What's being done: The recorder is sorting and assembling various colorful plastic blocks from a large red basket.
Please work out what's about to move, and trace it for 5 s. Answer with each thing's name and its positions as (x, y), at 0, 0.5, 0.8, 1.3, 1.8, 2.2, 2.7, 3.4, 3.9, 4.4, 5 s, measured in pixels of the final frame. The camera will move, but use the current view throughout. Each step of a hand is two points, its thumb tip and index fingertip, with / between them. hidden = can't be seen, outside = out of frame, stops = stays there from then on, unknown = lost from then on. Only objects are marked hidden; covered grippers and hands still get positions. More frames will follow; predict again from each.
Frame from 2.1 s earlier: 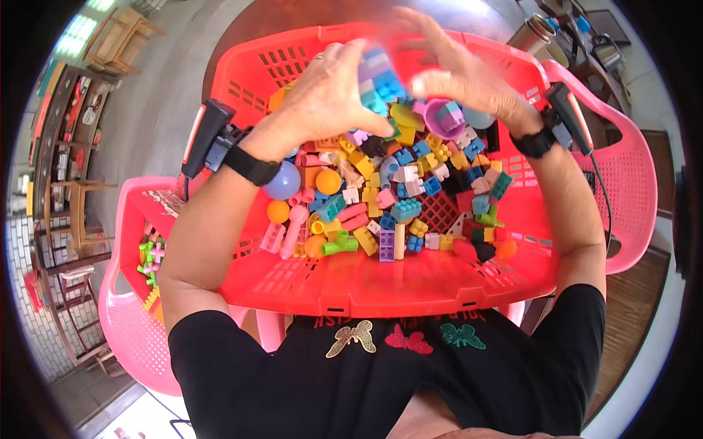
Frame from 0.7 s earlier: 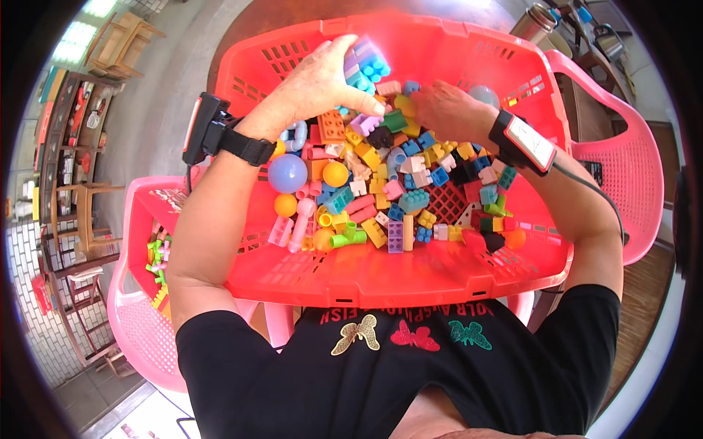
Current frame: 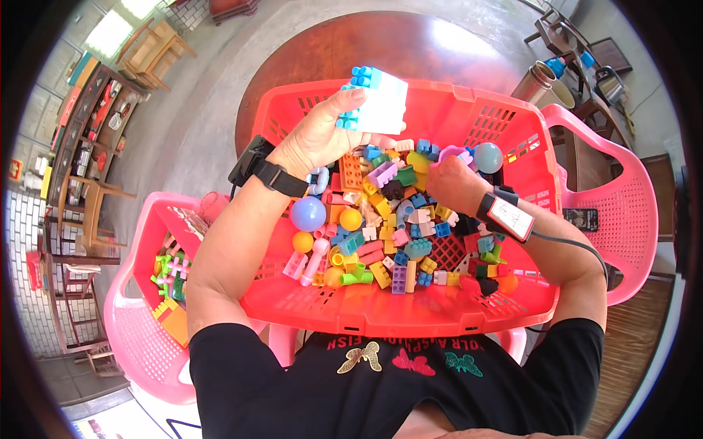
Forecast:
multicolored stack of building blocks: (376, 102) (373, 92) (381, 92) (394, 122) (401, 129) (394, 120) (399, 121) (400, 123) (402, 125) (399, 142) (398, 154)
small yellow block: hidden hidden (435, 134) (446, 85) (430, 99) (419, 85) (421, 84) (423, 91) (424, 84) (439, 122) (440, 134)
left hand: (362, 88)/(397, 91) (339, 74)/(382, 78) (343, 82)/(392, 81) (382, 106)/(398, 112) (405, 132)/(409, 121) (392, 106)/(400, 104) (398, 111)/(405, 101) (402, 106)/(406, 100) (396, 107)/(427, 105) (401, 159)/(425, 139) (408, 160)/(423, 160)
right hand: (447, 187)/(445, 186) (446, 184)/(446, 181) (441, 140)/(443, 137) (458, 91)/(439, 69) (430, 108)/(428, 94) (418, 150)/(423, 75) (419, 167)/(424, 63) (422, 156)/(422, 73) (423, 172)/(423, 61) (432, 141)/(440, 121) (428, 152)/(445, 141)

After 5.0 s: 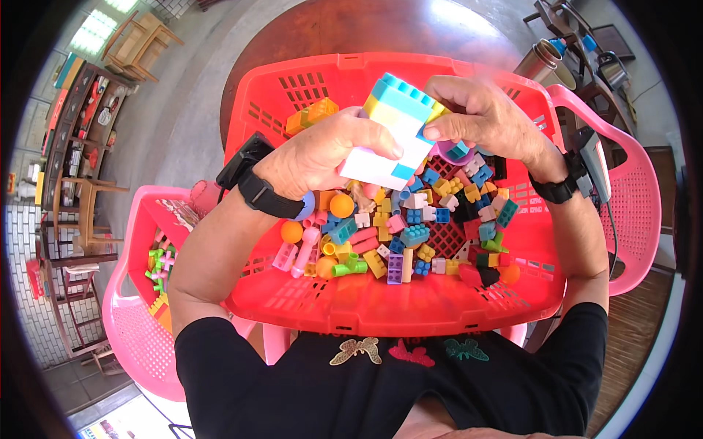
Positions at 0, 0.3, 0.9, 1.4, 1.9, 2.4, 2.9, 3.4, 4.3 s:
multicolored stack of building blocks: (390, 134) (389, 134) (382, 99) (361, 83) (369, 87) (377, 92) (386, 107) (391, 112) (392, 111)
small yellow block: (437, 112) (433, 115) (416, 89) (390, 54) (395, 49) (409, 63) (426, 91) (428, 89) (432, 88)
long lavender block: (378, 158) (378, 158) (378, 158) (398, 124) (419, 89) (441, 54) (416, 60) (419, 63) (424, 64)
left hand: (401, 141)/(419, 140) (393, 144)/(411, 150) (395, 115)/(399, 108) (345, 45)/(375, 65) (324, 37)/(400, 57) (367, 83)/(411, 75) (398, 120)/(413, 99) (398, 101)/(416, 95) (404, 99)/(417, 92)
right hand: (424, 132)/(443, 119) (420, 135)/(432, 124) (414, 106)/(410, 77) (394, 176)/(354, 174) (405, 170)/(387, 152) (449, 65)/(443, 48) (437, 73)/(425, 49) (422, 108)/(417, 51) (423, 102)/(419, 54)

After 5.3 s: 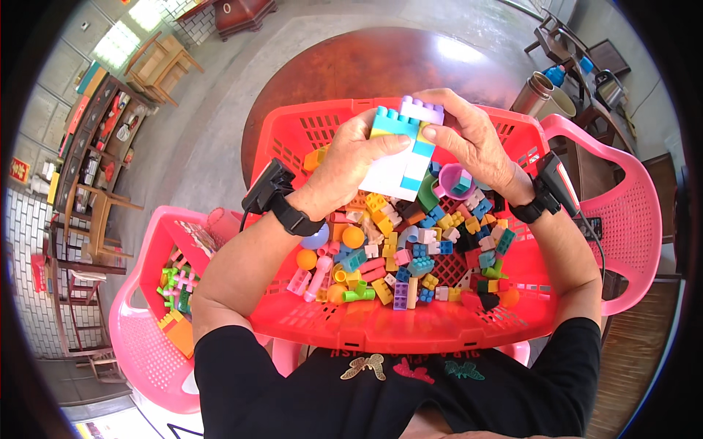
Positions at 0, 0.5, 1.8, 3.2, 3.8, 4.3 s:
multicolored stack of building blocks: (400, 155) (401, 159) (412, 139) (414, 152) (414, 160) (408, 156)
small yellow block: (426, 132) (426, 140) (420, 101) (424, 110) (428, 116) (417, 116)
long lavender block: (422, 111) (420, 114) (409, 89) (409, 95) (405, 96) hidden
left hand: (406, 139)/(407, 118) (410, 141)/(402, 102) (405, 189)/(393, 85) (407, 216)/(413, 82) (405, 202)/(423, 93) (396, 195)/(408, 98)
right hand: (422, 133)/(420, 101) (423, 129)/(419, 106) (430, 182)/(421, 75) (434, 207)/(422, 78) (436, 202)/(421, 87) (428, 193)/(411, 88)

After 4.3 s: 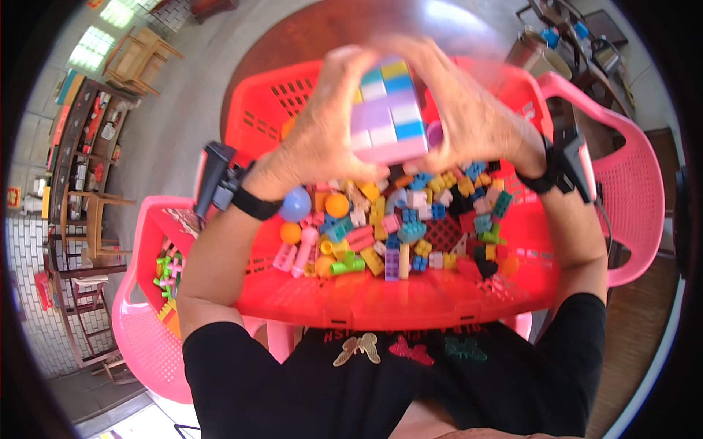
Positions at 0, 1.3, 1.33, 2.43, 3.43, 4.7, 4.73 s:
multicolored stack of building blocks: (387, 115) (412, 116) (413, 107) (407, 92) (393, 110) (409, 99) (410, 100)
long lavender block: hidden hidden hidden (411, 63) (398, 78) (415, 53) (415, 55)
small white block: hidden hidden hidden (367, 100) (362, 76) (380, 53) (380, 56)
left hand: (378, 159)/(380, 51) (402, 159)/(412, 63) (405, 155)/(404, 63) (370, 106)/(378, 91) (360, 85)/(359, 66) (404, 151)/(376, 36) (402, 154)/(379, 37)
right hand: (412, 155)/(383, 40) (408, 77)/(400, 58) (415, 70)/(407, 50) (413, 84)/(412, 59) (401, 104)/(393, 75) (416, 72)/(410, 52) (415, 72)/(409, 54)

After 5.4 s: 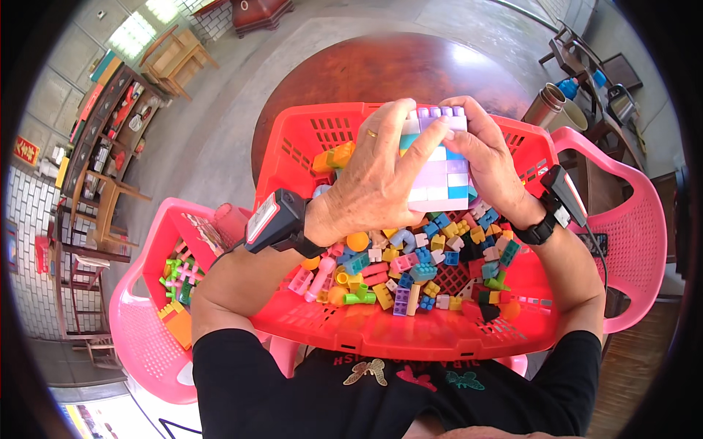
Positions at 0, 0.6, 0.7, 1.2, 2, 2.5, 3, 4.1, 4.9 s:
multicolored stack of building blocks: (438, 161) (432, 154) (430, 156) (413, 116) (188, 324) hidden hidden hidden hidden
long lavender block: (442, 119) (434, 121) (431, 123) (409, 111) hidden hidden hidden hidden hidden
small white block: (411, 123) (407, 127) (403, 126) (387, 116) hidden hidden hidden hidden hidden
light blue ring of pipe pieces: hidden hidden (329, 202) (329, 202) (329, 202) (329, 202) (329, 202) (353, 182) (346, 173)
left hand: (421, 197)/(445, 121) (425, 171)/(403, 90) (410, 138)/(393, 96) (397, 129)/(389, 103) (160, 294)/(149, 292) (273, 160)/(274, 138) (320, 179)/(322, 173) (348, 174)/(341, 167) (339, 166)/(335, 157)
right hand: (445, 129)/(438, 115) (439, 126)/(433, 120) (435, 130)/(427, 124) (461, 130)/(450, 92) (460, 129)/(444, 91) (459, 125)/(444, 93) (457, 133)/(445, 99) (460, 138)/(446, 101) (413, 239)/(396, 232)

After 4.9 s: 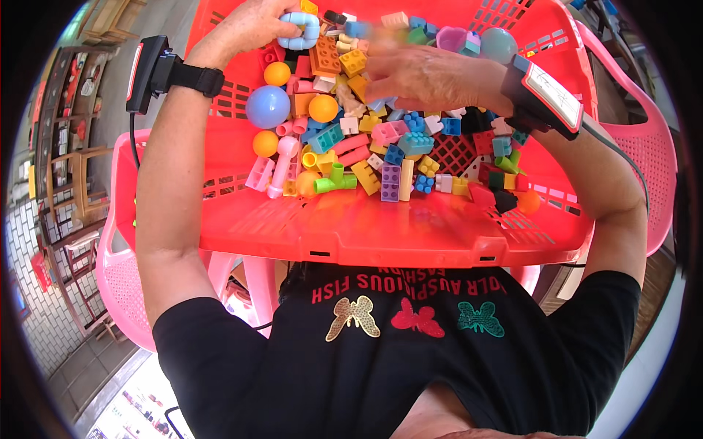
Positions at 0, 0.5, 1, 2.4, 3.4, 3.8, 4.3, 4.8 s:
light blue ring of pipe pieces: (299, 31) (283, 31) (285, 35) (335, 24) outside outside outside outside
light blue curved pipe piece: (386, 96) (386, 96) (404, 1) (377, 12) outside outside outside hidden
left hand: (293, 31)/(287, 22) (278, 27)/(286, 19) (280, 34)/(288, 25) (362, 18)/(351, 22) outside outside outside outside
right hand: (398, 104)/(375, 96) (396, 72)/(371, 53) (415, 1)/outside (387, 17)/(378, 0) (409, 47)/(375, 25) (371, 59)/(323, 46) (402, 99)/(379, 79) (483, 168)/(462, 140)

